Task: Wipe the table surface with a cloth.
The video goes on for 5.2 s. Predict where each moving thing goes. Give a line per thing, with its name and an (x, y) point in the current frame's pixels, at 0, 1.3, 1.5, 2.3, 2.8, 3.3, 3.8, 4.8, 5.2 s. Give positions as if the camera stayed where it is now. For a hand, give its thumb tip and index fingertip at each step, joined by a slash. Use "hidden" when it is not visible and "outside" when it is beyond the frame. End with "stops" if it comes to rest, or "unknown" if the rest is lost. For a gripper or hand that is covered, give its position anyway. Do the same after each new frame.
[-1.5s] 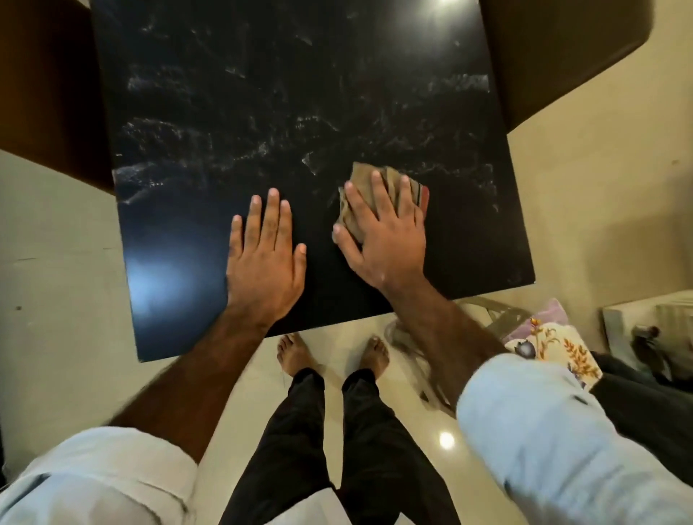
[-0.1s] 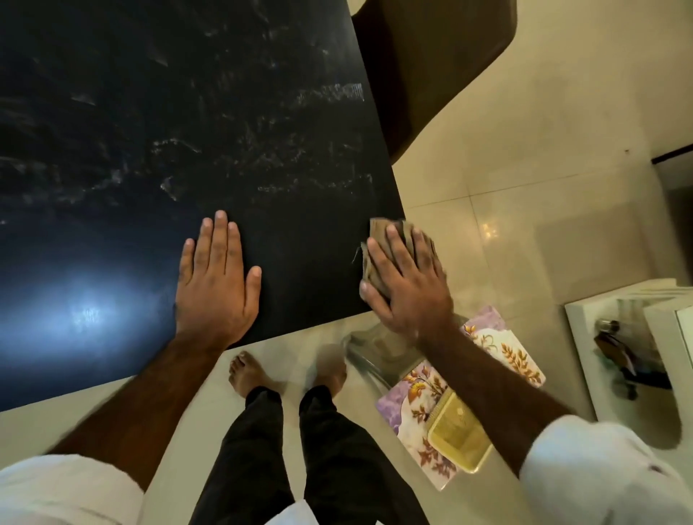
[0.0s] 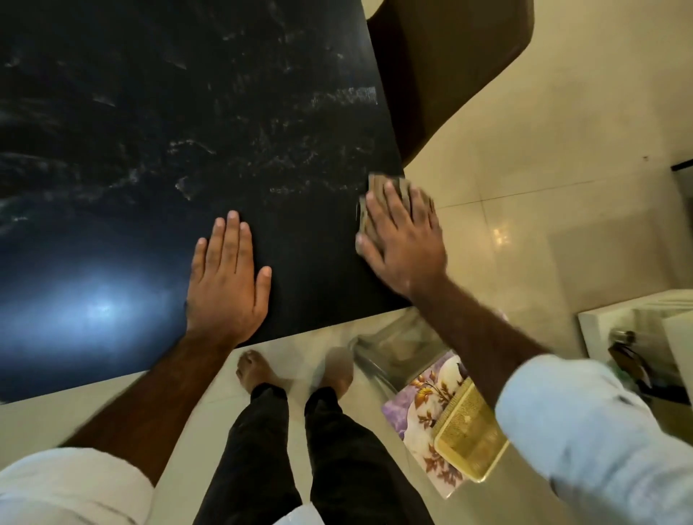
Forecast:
brown cloth with red stripe: (394, 213) (221, 195) (191, 245) (110, 166) (59, 180) (71, 206) outside (39, 132) (73, 203)
left hand: (264, 265)/(238, 222) (148, 267)/(113, 223) (128, 269)/(100, 224) (105, 281)/(69, 236) (68, 284)/(21, 236) (118, 200)/(88, 162) (30, 139)/outside (83, 137)/(68, 94) (120, 216)/(108, 170)
right hand: (359, 234)/(375, 190) (184, 226)/(195, 178) (158, 280)/(165, 229) (77, 200)/(83, 157) (26, 220)/(18, 172) (159, 187)/(163, 150) (166, 190)/(163, 151) (168, 190)/(166, 153) (168, 179)/(174, 135)

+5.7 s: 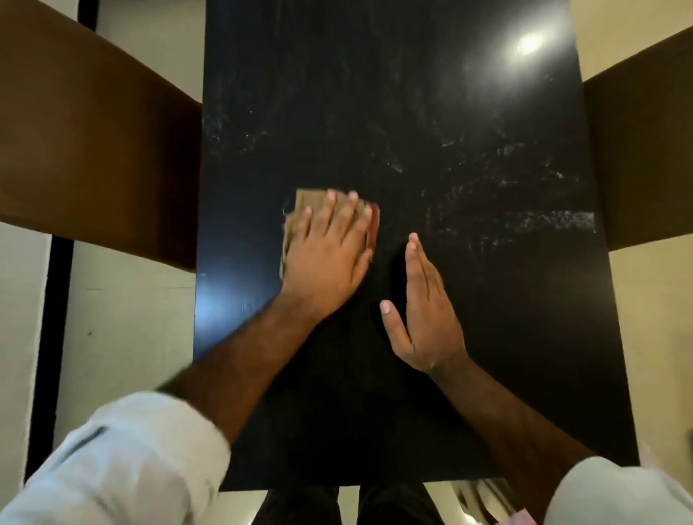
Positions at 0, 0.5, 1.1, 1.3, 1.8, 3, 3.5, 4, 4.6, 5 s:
brown cloth with red stripe: (330, 229) (366, 188) (400, 229) (412, 277) (441, 185) (547, 199) (585, 229) (602, 298) (474, 229) (449, 148)
left hand: (368, 248)/(360, 202) (403, 198)/(393, 156) (438, 244)/(431, 198) (449, 297)/(446, 251) (386, 189)/(366, 151) (409, 221)/(398, 176) (413, 222)/(400, 176) (413, 222)/(399, 176) (399, 220)/(388, 176) (332, 229)/(318, 187)
right hand: (385, 297)/(415, 245) (432, 276)/(462, 240) (476, 267)/(489, 227) (480, 268)/(489, 225) (455, 210)/(478, 168) (516, 194)/(527, 161) (554, 224)/(564, 188) (563, 301)/(575, 256) (441, 236)/(442, 196) (418, 144)/(430, 113)

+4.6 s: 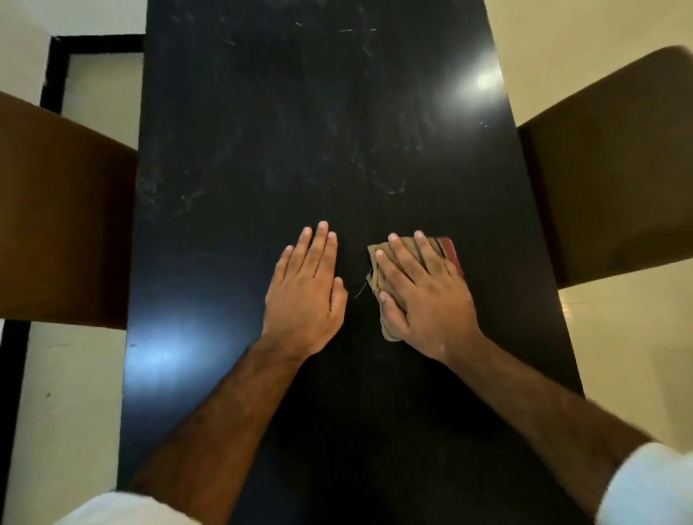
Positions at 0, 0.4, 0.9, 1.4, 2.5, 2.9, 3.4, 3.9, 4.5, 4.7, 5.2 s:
brown cloth with red stripe: (415, 284) (384, 201) (331, 328) (240, 342) (184, 235) (172, 161) (224, 162) (296, 170) (318, 167) (294, 184) (363, 165)
left hand: (337, 277)/(326, 231) (268, 291)/(253, 247) (233, 337)/(226, 283) (176, 375)/(195, 312) (174, 267)/(204, 224) (172, 192)/(190, 146) (219, 187)/(249, 153) (291, 192)/(318, 161) (315, 189)/(342, 160) (287, 208)/(318, 180) (359, 185)/(386, 159)
right hand: (380, 293)/(381, 249) (351, 199)/(364, 167) (296, 332)/(322, 275) (204, 356)/(250, 311) (285, 253)/(318, 237) (288, 251)/(319, 237) (286, 250)/(319, 237) (289, 253)/(321, 239) (290, 254)/(320, 240) (289, 255)/(321, 239) (299, 249)/(323, 239)

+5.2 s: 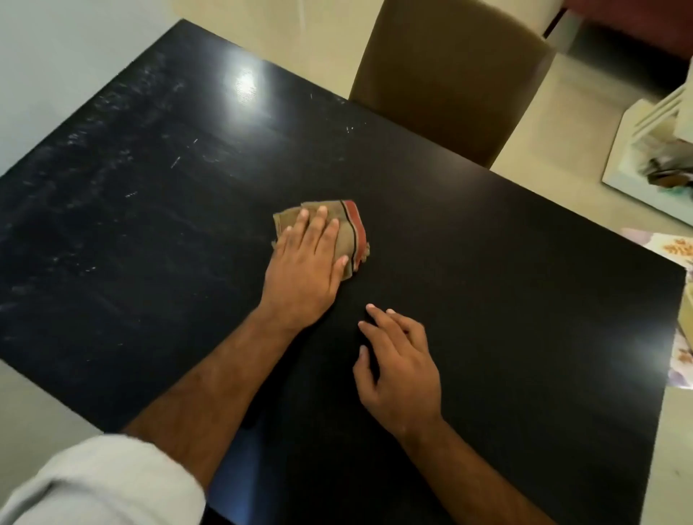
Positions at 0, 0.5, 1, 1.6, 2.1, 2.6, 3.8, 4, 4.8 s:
brown cloth with red stripe: (323, 240) (329, 225) (338, 209) (335, 202) (330, 222) (338, 195) (172, 322) (148, 411) (57, 337)
left hand: (341, 257)/(330, 219) (271, 340)/(255, 296) (272, 338)/(255, 293) (272, 327)/(254, 287) (271, 337)/(253, 291) (269, 339)/(253, 294) (192, 351)/(180, 302) (154, 456)/(159, 392) (72, 367)/(75, 313)
right hand: (362, 348)/(363, 320) (302, 219)/(318, 187) (306, 208)/(338, 174) (306, 197)/(337, 163) (298, 220)/(327, 180) (309, 191)/(337, 161) (355, 333)/(368, 296) (349, 341)/(366, 305) (127, 423)/(170, 375)

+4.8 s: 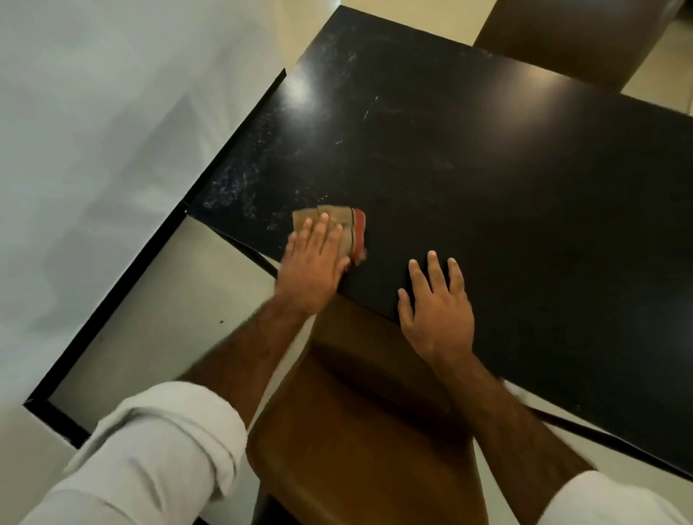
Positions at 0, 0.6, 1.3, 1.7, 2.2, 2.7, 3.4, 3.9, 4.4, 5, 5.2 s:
brown cloth with red stripe: (329, 238) (285, 185) (307, 223) (369, 167) (424, 136) (409, 188) (429, 163) (465, 78) (482, 57) (446, 54) (492, 56)
left hand: (345, 258)/(335, 223) (295, 206)/(291, 172) (314, 243)/(327, 215) (375, 183)/(384, 160) (428, 155)/(441, 135) (405, 209)/(428, 189) (378, 141)/(385, 114) (384, 130)/(390, 104) (402, 97)/(407, 71) (400, 100)/(404, 73) (397, 94)/(394, 65)
right hand: (399, 291)/(415, 261) (386, 246)/(412, 221) (385, 245)/(411, 216) (388, 244)/(414, 216) (393, 246)/(432, 222) (391, 249)/(447, 223) (409, 166)/(434, 151) (445, 68)/(468, 59) (460, 48)/(492, 35) (429, 48)/(449, 34) (474, 47)/(504, 37)

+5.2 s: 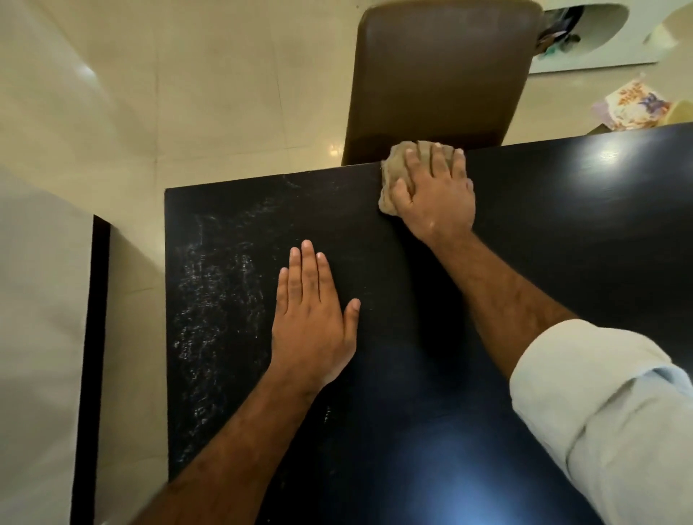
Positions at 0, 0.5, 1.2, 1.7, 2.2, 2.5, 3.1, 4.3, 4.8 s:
brown cloth with red stripe: (420, 180) (361, 229) (382, 391) (406, 438) (420, 524) outside outside (280, 514) outside
left hand: (352, 298)/(314, 253) (331, 296)/(303, 250) (317, 399)/(305, 345) outside/(308, 460) outside/(302, 468) outside/(297, 470) outside outside/(316, 463) outside/(301, 508)
right hand: (397, 181)/(416, 149) (336, 236)/(341, 199) (358, 408)/(366, 353) (374, 458)/(390, 397) outside/(416, 474) outside outside/(455, 508) outside/(395, 514) outside/(392, 511)

